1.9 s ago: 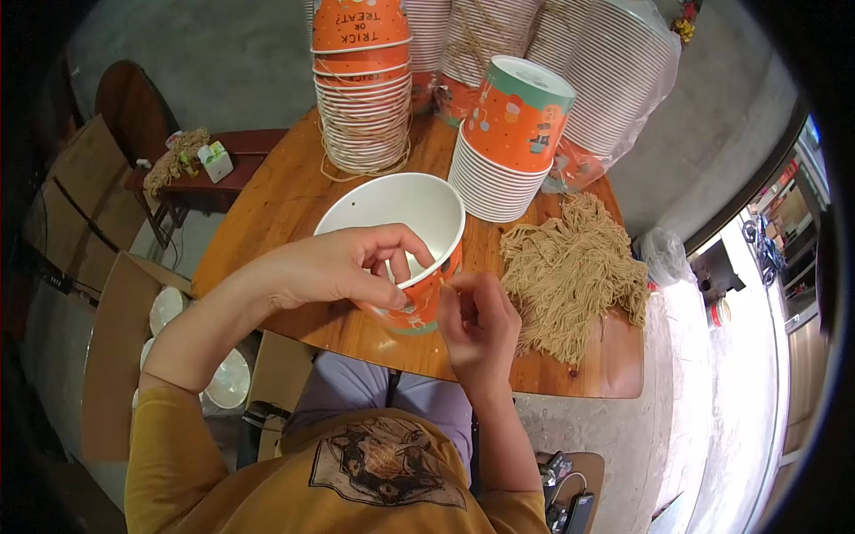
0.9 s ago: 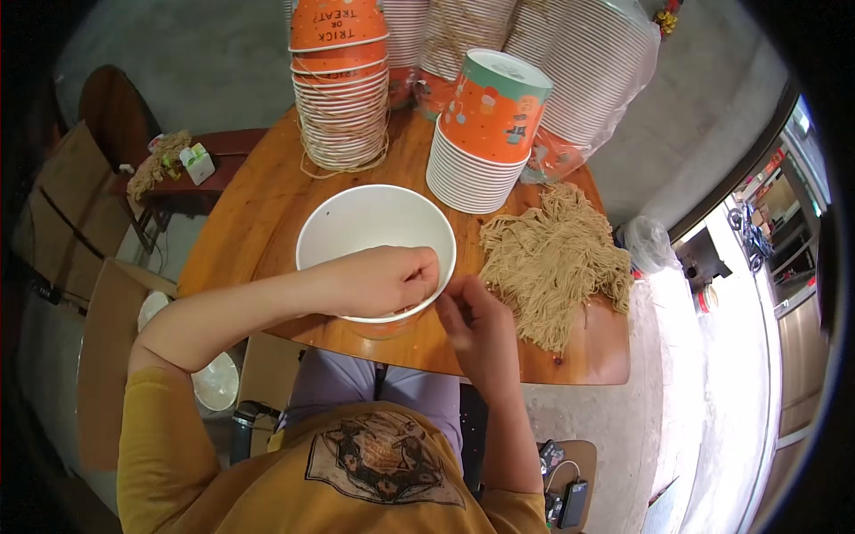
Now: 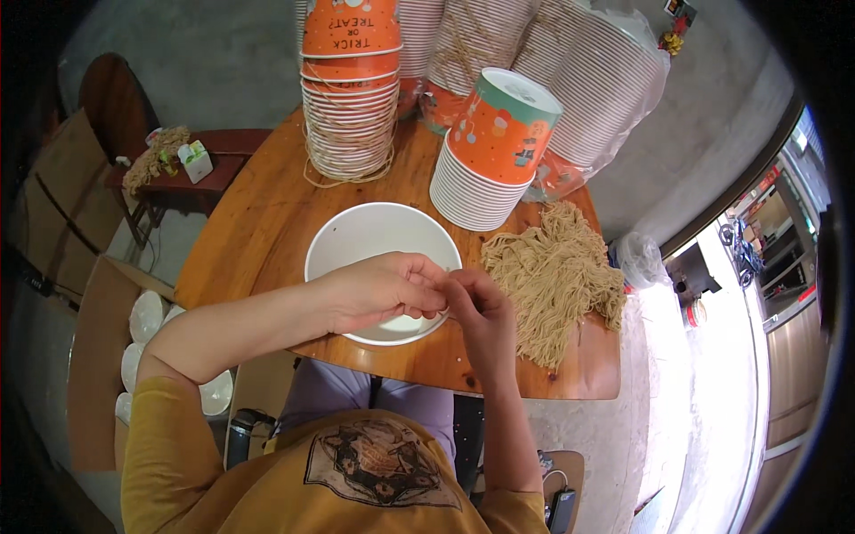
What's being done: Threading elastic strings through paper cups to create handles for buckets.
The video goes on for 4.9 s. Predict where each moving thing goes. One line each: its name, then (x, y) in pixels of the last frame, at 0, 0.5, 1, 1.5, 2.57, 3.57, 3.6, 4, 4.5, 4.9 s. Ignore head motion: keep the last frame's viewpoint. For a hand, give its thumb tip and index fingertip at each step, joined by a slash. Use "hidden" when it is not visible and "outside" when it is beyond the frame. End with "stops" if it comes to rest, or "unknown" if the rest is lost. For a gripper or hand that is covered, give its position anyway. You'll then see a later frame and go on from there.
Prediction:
orange Halloween paper bucket: (382, 272) (382, 272) (382, 272) (382, 272) (405, 265) stops
tan elastic string: (446, 283) (464, 295) (476, 301) (432, 314) (451, 303) stops
left hand: (440, 299)/(448, 287) (461, 306)/(458, 309) (467, 304)/(462, 315) (454, 299)/(461, 300) (441, 307)/(445, 298) (446, 300)/(443, 293) (446, 300)/(444, 293) (451, 306)/(461, 270) (451, 303)/(456, 268) (450, 302)/(451, 268)
right hand: (445, 283)/(444, 282) (468, 300)/(469, 304) (482, 309)/(490, 305) (446, 322)/(455, 316) (452, 313)/(465, 309) (452, 315)/(465, 310) (452, 315)/(465, 310) (467, 307)/(470, 304) (468, 311)/(477, 296) (465, 312)/(470, 301)

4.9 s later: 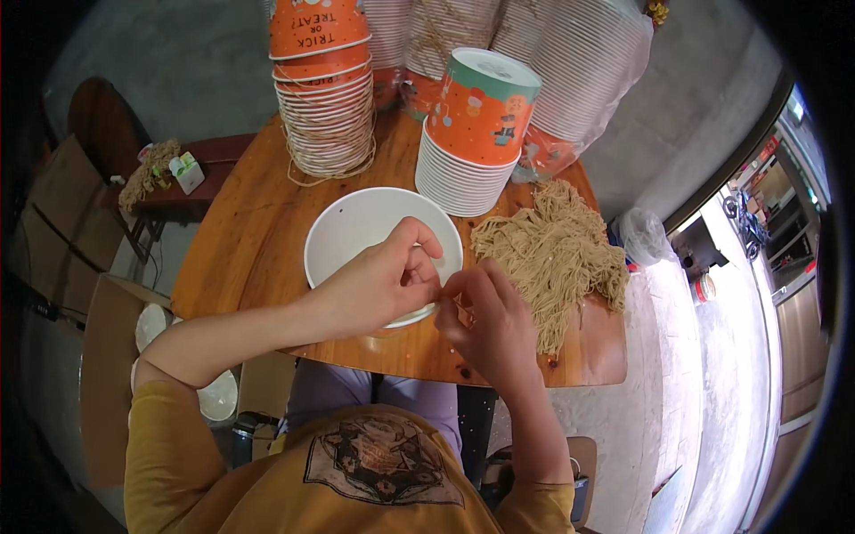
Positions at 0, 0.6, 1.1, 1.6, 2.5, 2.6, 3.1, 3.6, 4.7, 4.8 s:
orange Halloween paper bucket: (383, 256) (383, 256) (383, 256) (383, 256) (383, 256) (383, 256) (418, 268) (419, 259) (405, 248) (397, 239)
tan elastic string: (440, 294) (442, 292) (436, 301) (437, 302) (436, 297) (436, 299) (396, 278) (403, 263) (428, 237) (434, 225)
left hand: (432, 292)/(431, 257) (430, 297)/(434, 260) (418, 300)/(420, 294) (416, 300)/(412, 297) (422, 298)/(416, 281) (415, 311)/(412, 292) (357, 296)/(364, 286) (380, 282)/(376, 274) (348, 256)/(342, 249) (331, 214)/(333, 209)
right hand: (449, 302)/(453, 290) (448, 298)/(450, 298) (451, 302)/(453, 300) (451, 305)/(452, 301) (452, 327)/(459, 318) (467, 331)/(475, 323) (414, 262)/(420, 261) (416, 256)/(426, 257) (460, 212)/(450, 208) (503, 216)/(488, 212)

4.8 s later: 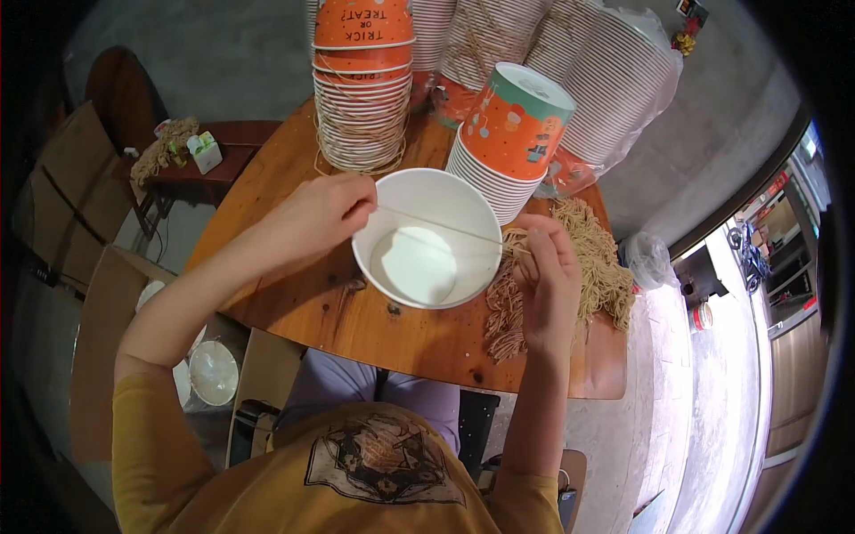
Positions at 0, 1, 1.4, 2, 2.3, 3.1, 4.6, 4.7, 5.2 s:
orange Halloween paper bucket: (426, 242) (425, 238) (425, 238) (428, 236) (426, 236) (421, 236) (408, 237) (414, 239) (421, 246)
tan elastic string: (468, 232) (483, 247) (486, 250) (481, 248) (478, 250) (477, 249) (466, 240) (474, 246) (471, 255)
left hand: (366, 210)/(367, 205) (438, 328)/(454, 305) (464, 311)/(475, 285) (443, 288)/(455, 261) (438, 288)/(458, 263) (455, 265)/(446, 264) (458, 259)/(455, 258) (463, 255)/(462, 253) (470, 284)/(468, 293)
right hand: (534, 230)/(520, 225) (529, 264)/(526, 245) (470, 320)/(476, 291) (474, 297)/(484, 295) (468, 292)/(478, 292) (469, 285)/(480, 280) (477, 266)/(474, 256) (479, 272)/(478, 259) (483, 249)/(479, 239)

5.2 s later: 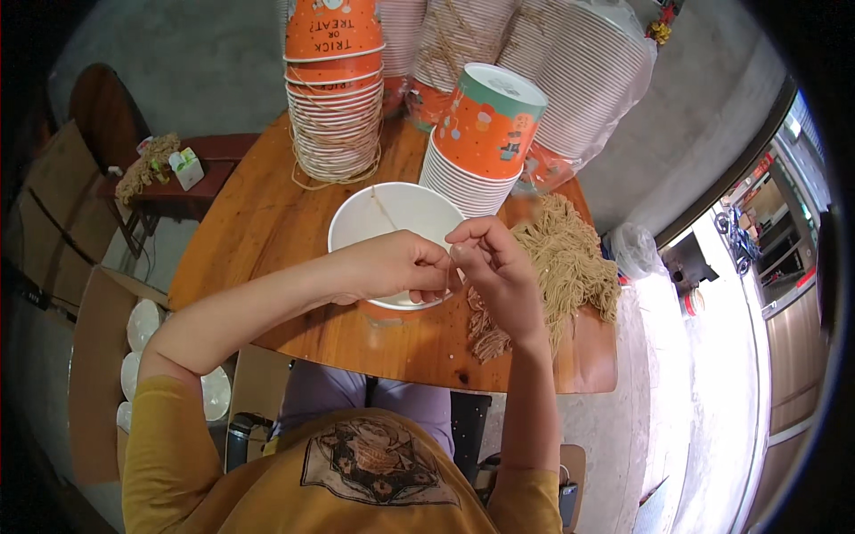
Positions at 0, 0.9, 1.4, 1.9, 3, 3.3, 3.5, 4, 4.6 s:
orange Halloween paper bucket: (397, 251) (397, 259) (400, 257) (395, 254) (414, 241) stops
left hand: (449, 286)/(448, 295) (451, 279)/(454, 282) (439, 281)/(449, 273) (441, 286)/(445, 271) (437, 281)/(436, 269) (433, 278)/(429, 265) (432, 270)/(422, 266) (433, 270)/(428, 261) (435, 273)/(438, 242)
right hand: (458, 250)/(454, 241) (452, 295)/(460, 293) (454, 303)/(453, 290) (450, 291)/(458, 283) (445, 285)/(457, 279) (443, 284)/(455, 279) (443, 284)/(455, 280) (444, 285)/(456, 281) (453, 280)/(461, 272)

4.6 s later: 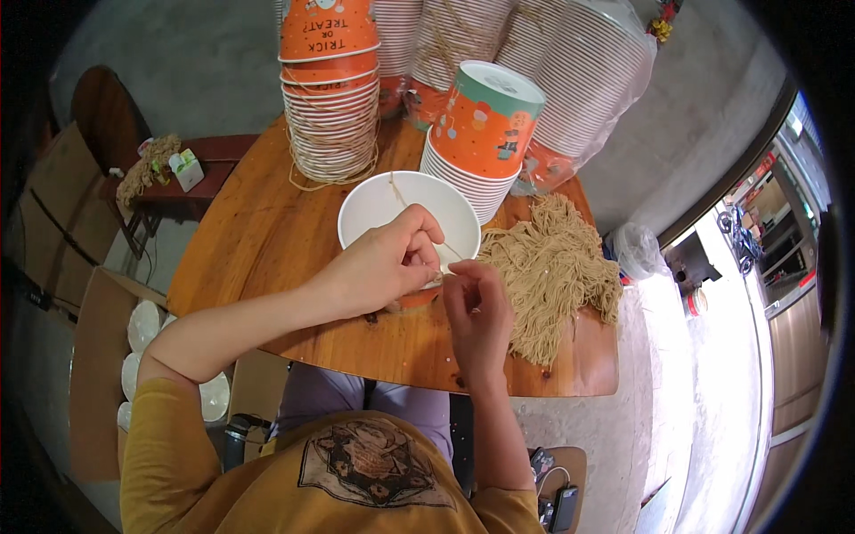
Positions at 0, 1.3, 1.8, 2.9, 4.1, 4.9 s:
tan elastic string: (450, 250) (443, 255) (446, 256) (456, 253) (431, 248) (396, 252)
left hand: (429, 275)/(432, 244) (437, 274)/(435, 250) (434, 277)/(440, 259) (428, 275)/(425, 274) (381, 285)/(394, 282) (373, 270)/(365, 260)
right hand: (448, 282)/(456, 274) (452, 287)/(457, 273) (453, 278)/(455, 274) (447, 302)/(457, 293) (455, 266)/(459, 256) (415, 245)/(424, 250)

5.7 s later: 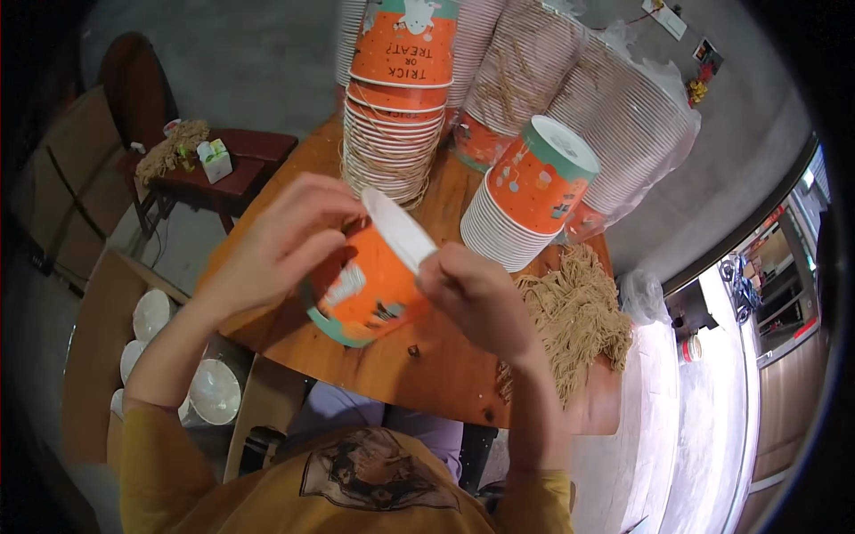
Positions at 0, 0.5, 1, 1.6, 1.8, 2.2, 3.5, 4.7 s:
orange Halloween paper bucket: (371, 271) (314, 215) (316, 206) stops
orange Halloween paper bucket: (541, 174) (541, 174) (539, 171) (630, 124) (593, 193) (455, 268) (451, 271) (437, 268)
tan elastic string: (414, 269) (384, 249) (372, 249) (375, 256) (376, 258) (376, 258) (376, 258) hidden
tan elastic string: hidden hidden hidden hidden hidden hidden (454, 371) (469, 334)
left hand: (334, 245)/(349, 217) (321, 230)/(336, 189) (329, 229)/(352, 206) (443, 248)/(453, 204) (520, 255)/(525, 198) (449, 296)/(467, 274) (441, 377)/(444, 368) (403, 306)/(415, 298)
right hand: (422, 280)/(426, 280) (399, 227)/(402, 225) (570, 161)/(576, 156) (683, 192)/(689, 185) (635, 279)/(642, 272) (545, 328)/(546, 321) (458, 377)/(470, 350) (470, 346)/(471, 351)

